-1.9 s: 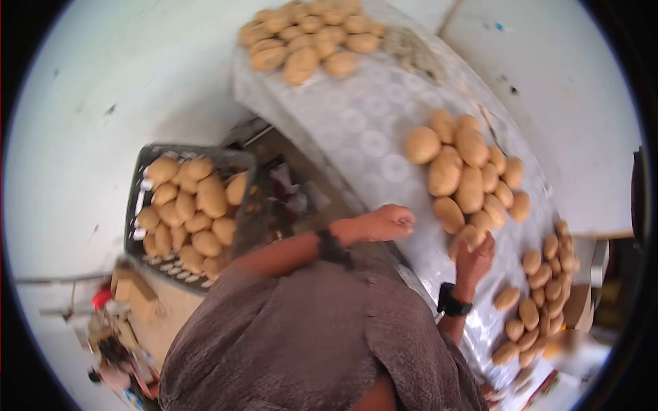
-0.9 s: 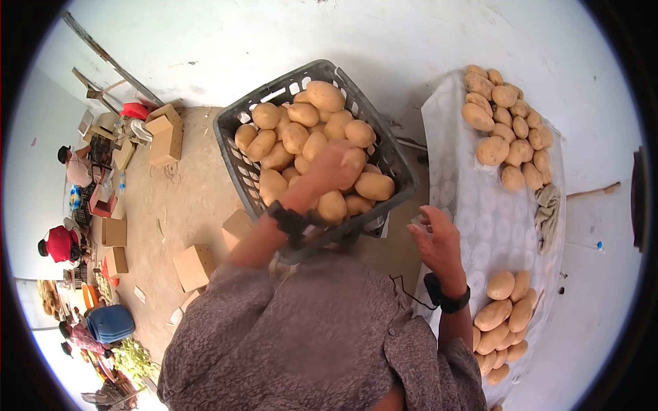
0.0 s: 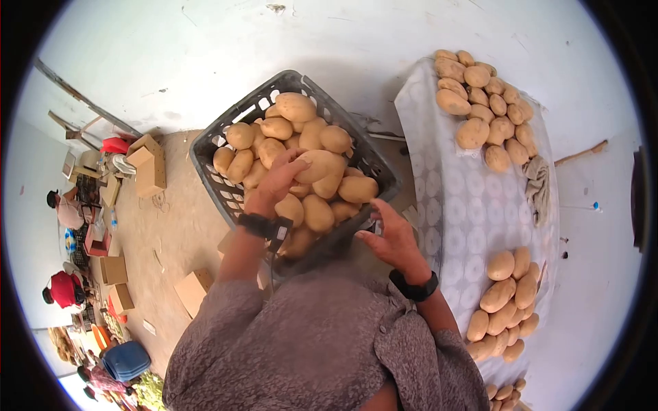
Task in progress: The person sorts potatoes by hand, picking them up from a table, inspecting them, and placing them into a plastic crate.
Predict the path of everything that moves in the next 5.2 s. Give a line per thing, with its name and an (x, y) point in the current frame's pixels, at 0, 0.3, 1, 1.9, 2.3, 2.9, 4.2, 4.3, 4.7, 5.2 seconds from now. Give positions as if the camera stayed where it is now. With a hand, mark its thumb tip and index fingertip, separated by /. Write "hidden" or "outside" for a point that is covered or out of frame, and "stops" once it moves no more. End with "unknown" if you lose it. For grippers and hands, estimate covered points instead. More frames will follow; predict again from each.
oval tan potato: (317, 165) (374, 219) (466, 290) (488, 369) (485, 362) hidden hidden hidden hidden (481, 364)
large long tan potato: (329, 182) (329, 182) (329, 182) (329, 182) (329, 182) (329, 182) (331, 164) (332, 165) (331, 173) (426, 233)
left hand: (309, 161)/(312, 153) (371, 206)/(376, 203) (462, 289)/(465, 280) (463, 351)/(464, 345) (459, 332)/(461, 326) (456, 287)/(457, 279) (343, 176)/(322, 153) (342, 175)/(321, 152) (335, 168)/(332, 156) (419, 229)/(423, 207)
right hand: (359, 237)/(372, 204) (372, 249)/(397, 203) (447, 300)/(473, 281) (482, 362)/(489, 370) (481, 360)/(484, 367) (512, 343)/(518, 349) (362, 229)/(369, 211) (362, 229)/(369, 211) (373, 232)/(383, 206) (422, 251)/(433, 214)

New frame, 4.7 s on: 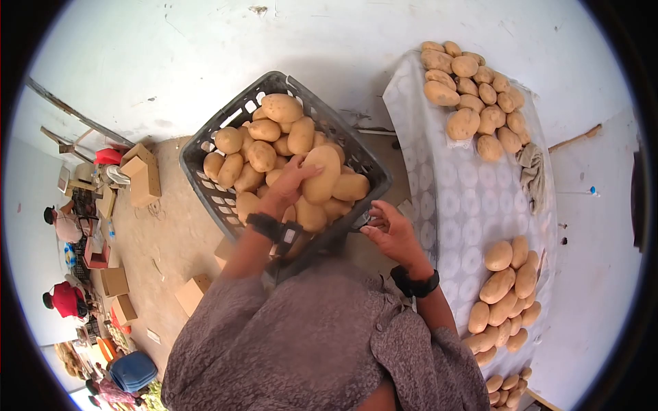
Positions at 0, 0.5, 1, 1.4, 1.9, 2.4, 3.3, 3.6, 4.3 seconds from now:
large long tan potato: (320, 173) (423, 230) (485, 292) (513, 343) (510, 350) (498, 345) hidden hidden hidden
smooth oval tan potato: (283, 187) (283, 187) (283, 187) (283, 187) (283, 187) (283, 187) (283, 187) (283, 213) (281, 211)
left hand: (323, 167)/(320, 155) (410, 225)/(414, 202) (472, 294)/(481, 274) (472, 305)/(477, 298) (454, 293)/(458, 289) (443, 282)/(447, 275) (295, 190)/(284, 182) (285, 193)/(273, 190) (285, 215)/(280, 197)
right hand: (364, 230)/(374, 203) (415, 247)/(425, 208) (465, 294)/(492, 277) (509, 342)/(527, 341) (502, 352)/(522, 351) (491, 354)/(501, 352) (439, 241)/(447, 217) (364, 233)/(366, 209) (347, 242)/(347, 221)

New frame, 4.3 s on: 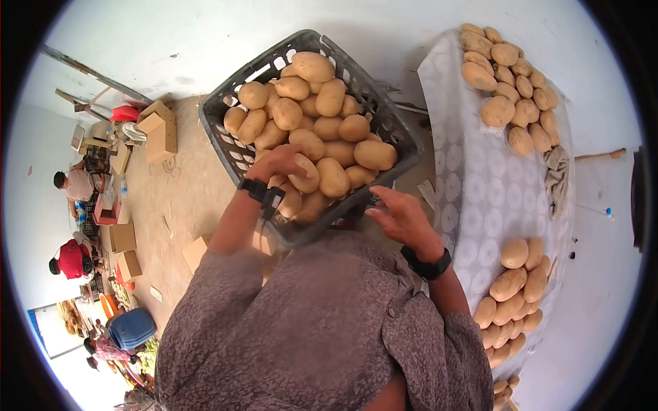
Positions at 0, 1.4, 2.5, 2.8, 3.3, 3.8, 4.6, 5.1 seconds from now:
smooth oval tan potato: (302, 173) (510, 324) (516, 331) hidden hidden hidden hidden hidden
plump oblong tan potato: (332, 177) (332, 177) (332, 177) (332, 177) (332, 177) (333, 184) (335, 184) (343, 167)
left hand: (306, 177)/(303, 158) (510, 315)/(508, 308) (486, 296)/(485, 291) (471, 249)/(474, 241) (356, 147)/(360, 146) (342, 167)/(331, 160) (343, 177)/(332, 155) (339, 157)/(342, 148)
right hand: (371, 212)/(374, 189) (497, 322)/(518, 322) (529, 326)/(535, 334) (528, 282)/(538, 277) (417, 204)/(430, 181) (352, 197)/(359, 178) (355, 194)/(360, 177) (357, 197)/(370, 155)

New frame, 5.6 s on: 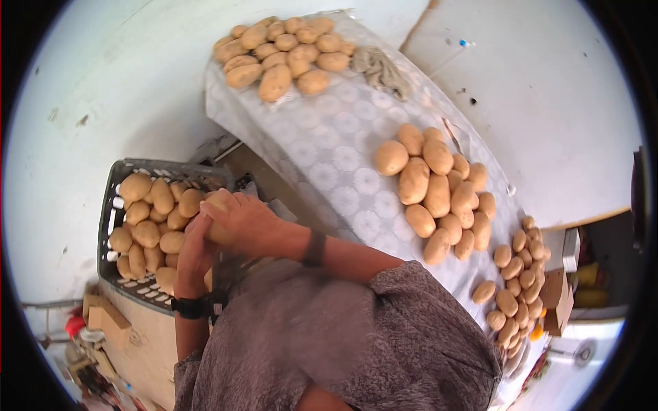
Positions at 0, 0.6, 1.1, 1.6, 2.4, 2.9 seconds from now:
plump oblong tan potato: (217, 220) (371, 176) (460, 166) (434, 154) hidden hidden
left hand: (208, 212)/(222, 205) (314, 207)/(318, 202) (292, 219)/(294, 217) (198, 225)/(202, 222) (175, 215)/(169, 203) (199, 212)/(190, 185)
right hand: (225, 242)/(209, 205) (362, 195)/(383, 162) (452, 166)/(468, 169) (441, 148)/(454, 143) (194, 212)/(184, 193) (202, 227)/(196, 213)

